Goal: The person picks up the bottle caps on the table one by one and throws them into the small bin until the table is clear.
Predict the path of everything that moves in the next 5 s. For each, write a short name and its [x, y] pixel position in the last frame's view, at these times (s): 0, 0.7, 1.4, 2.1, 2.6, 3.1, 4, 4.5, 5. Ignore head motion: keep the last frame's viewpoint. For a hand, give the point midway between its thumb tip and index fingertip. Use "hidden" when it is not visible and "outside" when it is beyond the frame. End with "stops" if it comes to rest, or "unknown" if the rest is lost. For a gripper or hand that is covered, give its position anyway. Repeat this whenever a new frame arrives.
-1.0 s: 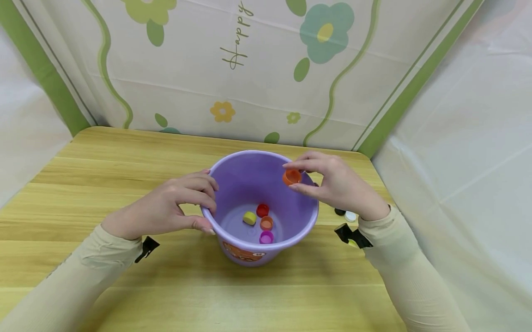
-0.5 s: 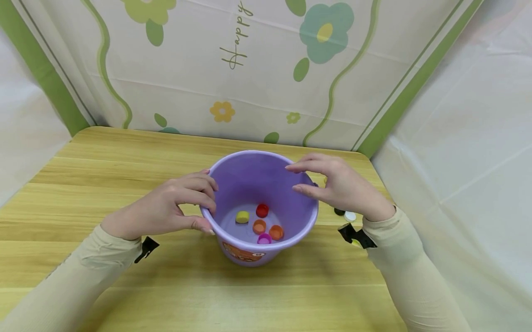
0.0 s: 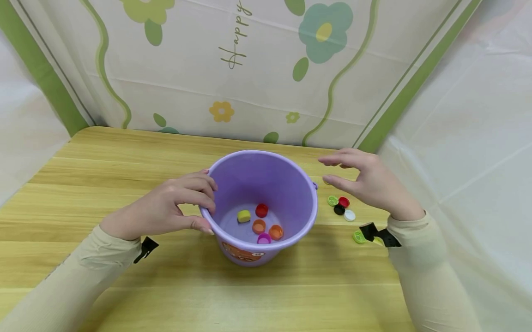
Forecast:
green bottle cap: [359, 237] [359, 237] [359, 237] [359, 236] [360, 236] [362, 231] [354, 211] [336, 190] [304, 170]
right hand: [324, 172] [356, 211] [359, 234] [357, 238] [357, 238] [360, 233] [353, 211] [335, 192] [302, 174]

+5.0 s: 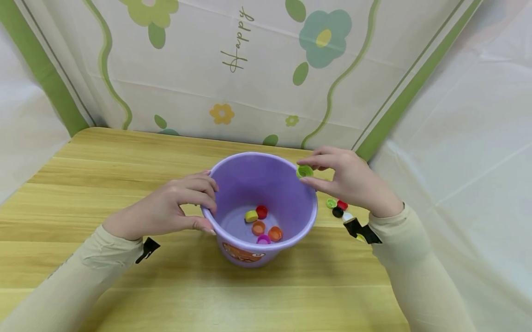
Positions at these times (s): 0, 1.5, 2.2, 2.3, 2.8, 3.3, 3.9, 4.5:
green bottle cap: [305, 172] [252, 165] hidden hidden hidden hidden hidden hidden
right hand: [302, 176] [247, 170] [250, 162] [255, 159] [314, 151] [337, 177] [339, 198] [334, 204]

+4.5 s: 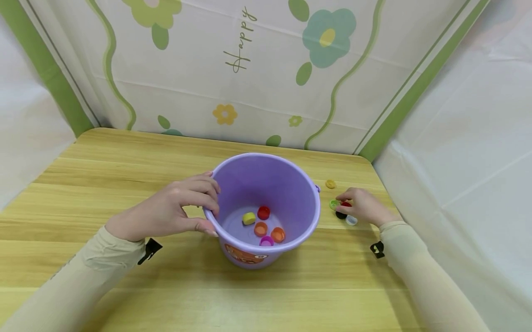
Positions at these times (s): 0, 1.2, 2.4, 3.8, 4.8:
green bottle cap: [334, 204] [337, 194] [304, 176] [265, 221] [265, 221]
right hand: [338, 205] [336, 195] [301, 178] [330, 175] [357, 217]

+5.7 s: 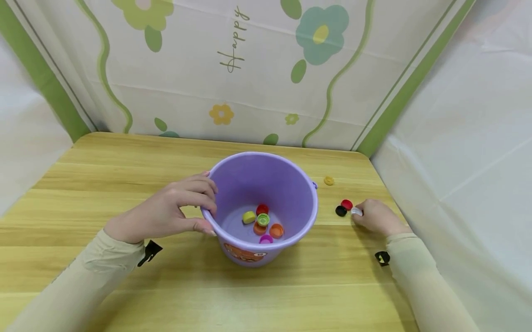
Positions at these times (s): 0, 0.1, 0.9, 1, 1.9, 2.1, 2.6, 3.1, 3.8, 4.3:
white bottle cap: [357, 212] [357, 212] [362, 201] [359, 192] [308, 172] [302, 174] [296, 173] [284, 220] stops
right hand: [357, 218] [357, 216] [360, 202] [358, 192] [301, 173] [293, 175] [287, 173] [283, 180] [337, 161] [350, 192]

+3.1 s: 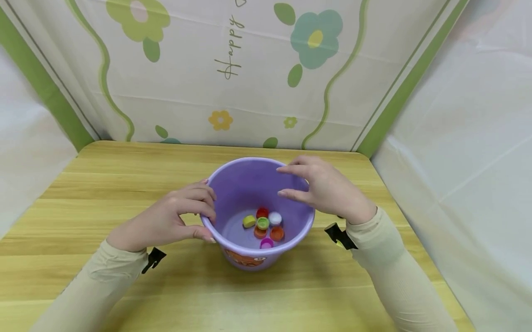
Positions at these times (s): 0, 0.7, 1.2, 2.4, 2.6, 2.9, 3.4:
red bottle cap: [346, 206] [346, 206] [346, 206] [349, 195] [349, 185] [345, 170] [322, 152]
right hand: [280, 183] [334, 164] [349, 193] [346, 198] [346, 187] [342, 171] [317, 155]

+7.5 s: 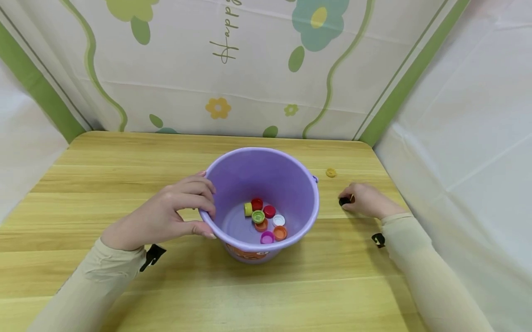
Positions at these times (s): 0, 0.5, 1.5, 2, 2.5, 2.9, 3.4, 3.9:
black bottle cap: [344, 201] [344, 201] [307, 154] [257, 178] [245, 188] [252, 237] stops
right hand: [342, 204] [344, 205] [303, 157] [253, 185] [241, 193] [234, 194] [270, 150] [319, 133]

